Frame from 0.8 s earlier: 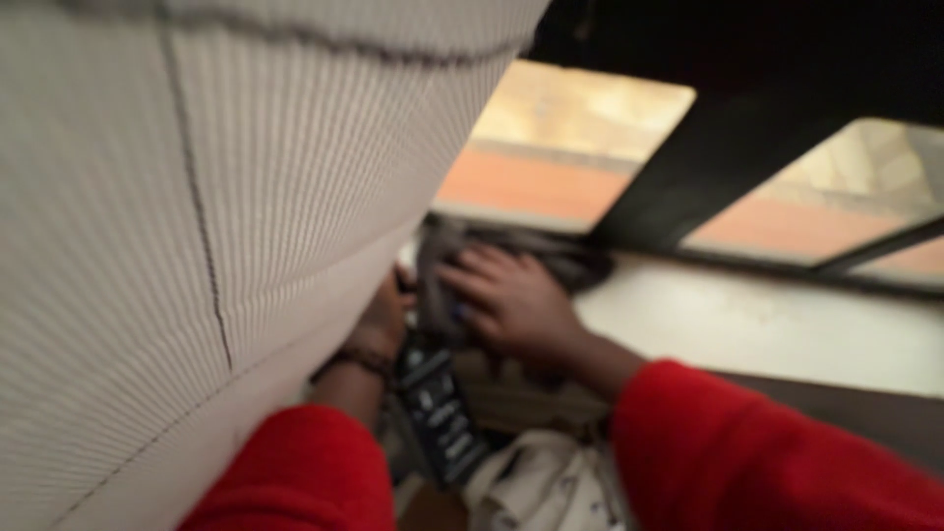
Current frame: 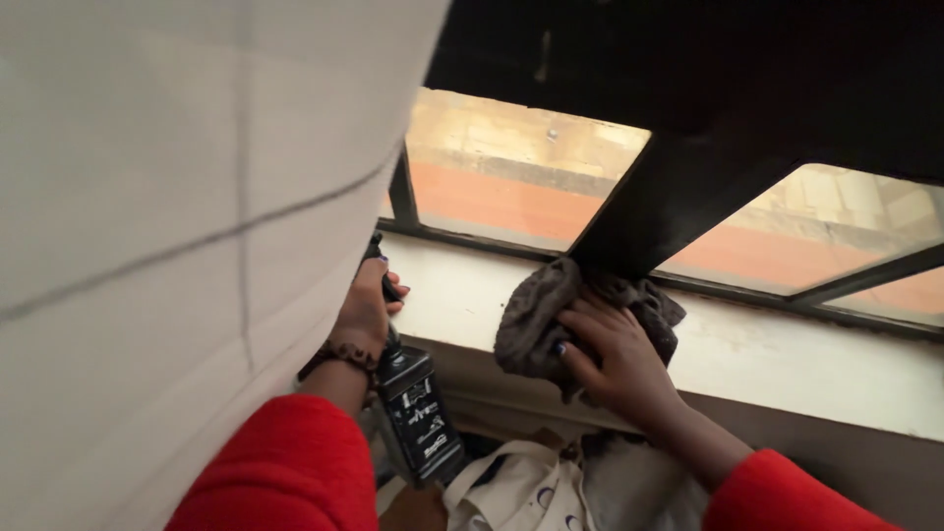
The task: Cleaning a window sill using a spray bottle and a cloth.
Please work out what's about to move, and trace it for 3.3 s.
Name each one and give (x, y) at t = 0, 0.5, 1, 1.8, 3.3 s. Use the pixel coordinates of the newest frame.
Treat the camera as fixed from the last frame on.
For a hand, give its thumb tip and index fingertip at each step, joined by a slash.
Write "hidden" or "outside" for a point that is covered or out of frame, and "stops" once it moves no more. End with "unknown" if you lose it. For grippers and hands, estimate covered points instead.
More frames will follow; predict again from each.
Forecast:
black spray bottle: (415, 398) (411, 393) (416, 394) (413, 397) (158, 415)
dark grey cloth: (575, 322) (498, 289) (496, 291) (463, 283) (320, 265)
white curtain with thin dark lines: (184, 229) (160, 248) (158, 270) (198, 244) outside
left hand: (377, 259)/(383, 263) (371, 256)/(379, 264) (372, 252)/(379, 258) (375, 250)/(382, 253) (127, 267)/(137, 277)
right hand: (567, 349)/(565, 314) (455, 337)/(461, 287) (457, 327)/(459, 282) (465, 317)/(434, 278) (281, 301)/(271, 268)

